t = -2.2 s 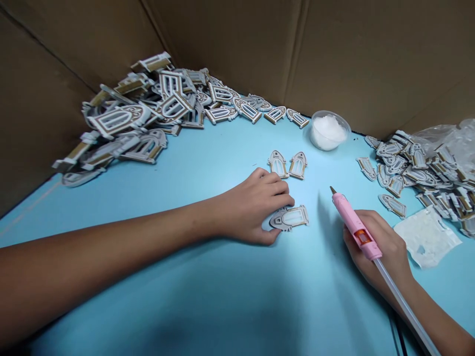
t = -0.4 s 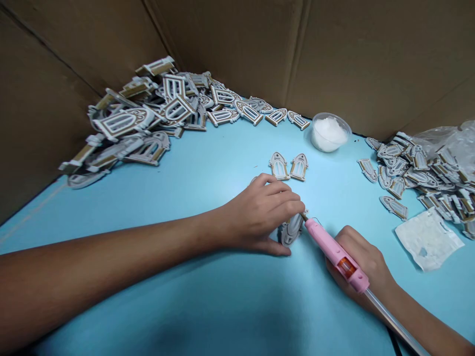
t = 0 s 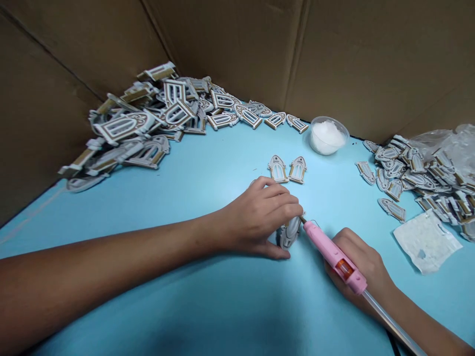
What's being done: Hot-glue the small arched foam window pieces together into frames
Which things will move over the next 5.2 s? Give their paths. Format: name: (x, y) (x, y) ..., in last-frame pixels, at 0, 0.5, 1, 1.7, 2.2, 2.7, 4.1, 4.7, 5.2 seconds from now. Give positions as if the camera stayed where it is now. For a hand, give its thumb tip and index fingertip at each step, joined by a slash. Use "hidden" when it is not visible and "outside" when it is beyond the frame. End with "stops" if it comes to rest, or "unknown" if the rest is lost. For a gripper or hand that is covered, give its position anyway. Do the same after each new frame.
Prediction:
pink hot glue gun: (334, 256) (347, 233) (357, 231) (366, 227) (343, 244) (333, 261) (334, 259) (329, 257) (445, 217)
arched foam window piece: (289, 232) (290, 227) (292, 225) (327, 172) stops
arched foam window piece: (298, 170) (298, 170) (298, 170) (286, 213) (285, 216) (291, 225) (291, 225) (294, 221) (322, 220)
left hand: (294, 253)/(299, 218) (286, 256)/(303, 209) (283, 240)/(268, 237) (282, 229)/(301, 204) (280, 239)/(297, 199) (291, 255)/(303, 211) (293, 253)/(301, 212) (296, 231)/(298, 208) (285, 211)/(289, 197)
right hand: (332, 252)/(332, 263) (344, 239)/(336, 233) (349, 235)/(345, 230) (353, 228)/(347, 224) (337, 245)/(328, 241) (330, 256)/(328, 269) (330, 255)/(333, 270) (331, 259)/(319, 254) (396, 225)/(393, 236)

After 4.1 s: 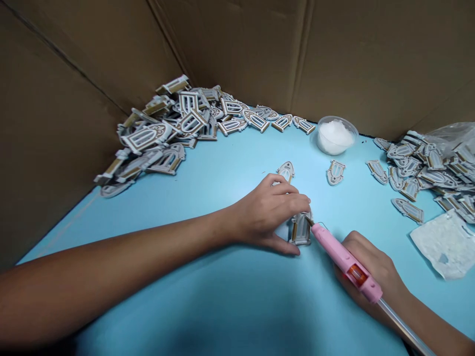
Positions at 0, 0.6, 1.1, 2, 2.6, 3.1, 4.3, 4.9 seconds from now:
pink hot glue gun: (346, 262) (341, 260) (469, 219) (404, 212) (389, 220) (373, 224) (353, 258) (351, 264)
arched foam window piece: (301, 227) (304, 223) (332, 222) (328, 216) (298, 218) (294, 230) (302, 225) (304, 232)
left hand: (303, 255)/(310, 214) (306, 233)/(307, 210) (295, 213)/(297, 198) (310, 267)/(316, 235) (296, 227)/(306, 194) (288, 242)/(299, 207) (296, 244)/(311, 210) (300, 249)/(312, 226)
right hand: (341, 258)/(345, 273) (343, 261)/(330, 256) (412, 228)/(409, 238) (372, 214)/(374, 221) (361, 225)/(362, 226) (351, 230)/(353, 236) (342, 257)/(346, 267) (346, 258)/(350, 272)

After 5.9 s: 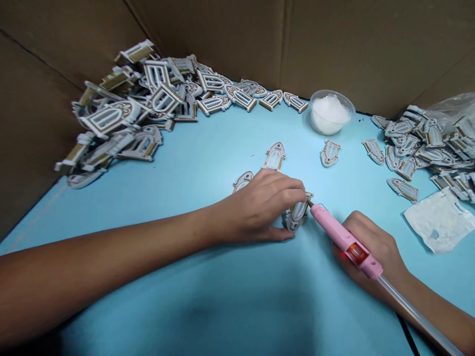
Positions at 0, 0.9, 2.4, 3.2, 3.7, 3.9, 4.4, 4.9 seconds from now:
pink hot glue gun: (345, 241) (349, 220) (375, 207) (343, 236) stops
arched foam window piece: (297, 213) (295, 213) (372, 163) stops
arched foam window piece: (274, 157) (274, 157) (298, 201) (298, 211) (297, 213) stops
left hand: (294, 228)/(300, 208) (296, 232)/(301, 206) (291, 222)/(296, 186) (293, 220)/(307, 196) stops
right hand: (340, 237)/(345, 251) (344, 226)/(339, 225) (353, 209)/(348, 201) (333, 236)/(339, 246) (334, 234)/(345, 249) (334, 234)/(345, 249) (336, 233)/(348, 249) (336, 234)/(343, 248)

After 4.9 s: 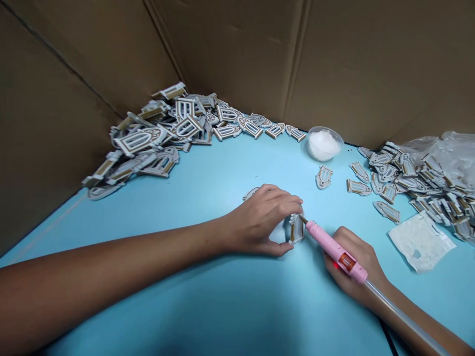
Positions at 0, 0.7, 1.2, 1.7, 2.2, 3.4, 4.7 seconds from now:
pink hot glue gun: (335, 251) (329, 260) (342, 240) (362, 234) (359, 229) (332, 256) (331, 255)
arched foam window piece: (295, 228) (297, 226) (298, 226) (294, 229) (291, 220) (295, 233) (293, 232)
left hand: (292, 238)/(303, 214) (293, 237)/(302, 217) (293, 238)/(301, 214) (289, 211)/(286, 199) (284, 236)/(287, 218) (294, 252)/(309, 216) (296, 251)/(303, 218)
right hand: (329, 249)/(335, 262) (331, 259)/(321, 262) (340, 244)/(336, 247) (346, 234)/(344, 239) (347, 231)/(345, 234) (328, 253)/(337, 267) (330, 256)/(325, 260)

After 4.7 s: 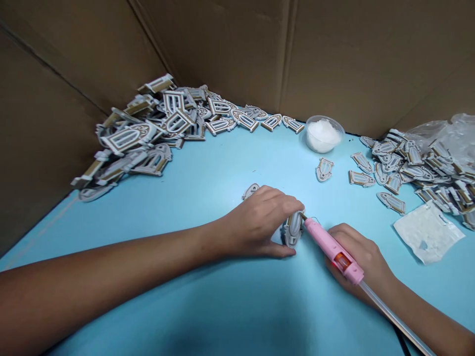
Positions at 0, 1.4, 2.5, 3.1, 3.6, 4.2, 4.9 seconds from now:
pink hot glue gun: (333, 250) (353, 224) (334, 256) (336, 258) (338, 256) (334, 254) (358, 223)
arched foam window piece: (292, 228) (342, 189) stops
arched foam window piece: (251, 192) (251, 192) (288, 226) (285, 230) (285, 228) (285, 226) (286, 221)
left hand: (297, 247)/(302, 213) (288, 227)/(302, 216) (287, 249)/(311, 204) (291, 253)/(313, 210) (291, 252)/(313, 208) (290, 251)/(311, 206) (285, 253)/(301, 215)
right hand: (332, 251)/(327, 255) (347, 227)/(341, 227) (329, 253)/(329, 261) (330, 251)/(334, 265) (329, 250)/(338, 265) (330, 252)/(326, 258) (345, 223)/(341, 225)

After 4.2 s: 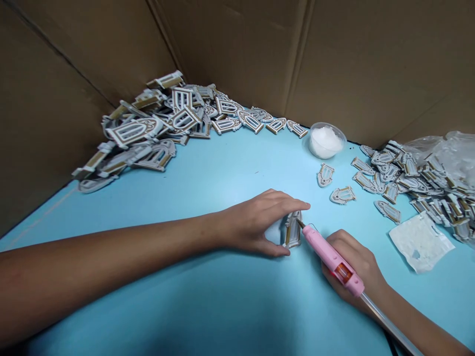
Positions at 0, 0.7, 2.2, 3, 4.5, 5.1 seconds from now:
pink hot glue gun: (332, 259) (357, 230) (333, 252) (332, 255) (349, 231) (355, 230)
arched foam window piece: (292, 229) (289, 224) (290, 225) (291, 230) (287, 222) (294, 209)
left hand: (291, 254)/(314, 211) (284, 255)/(301, 219) (287, 254)/(300, 213) (289, 258)/(300, 219) (283, 247)/(299, 209) (282, 226)/(296, 199)
right hand: (328, 257)/(325, 263) (345, 230)/(340, 231) (328, 252)/(330, 261) (326, 253)/(333, 266) (342, 233)/(337, 232) (343, 232)/(339, 230)

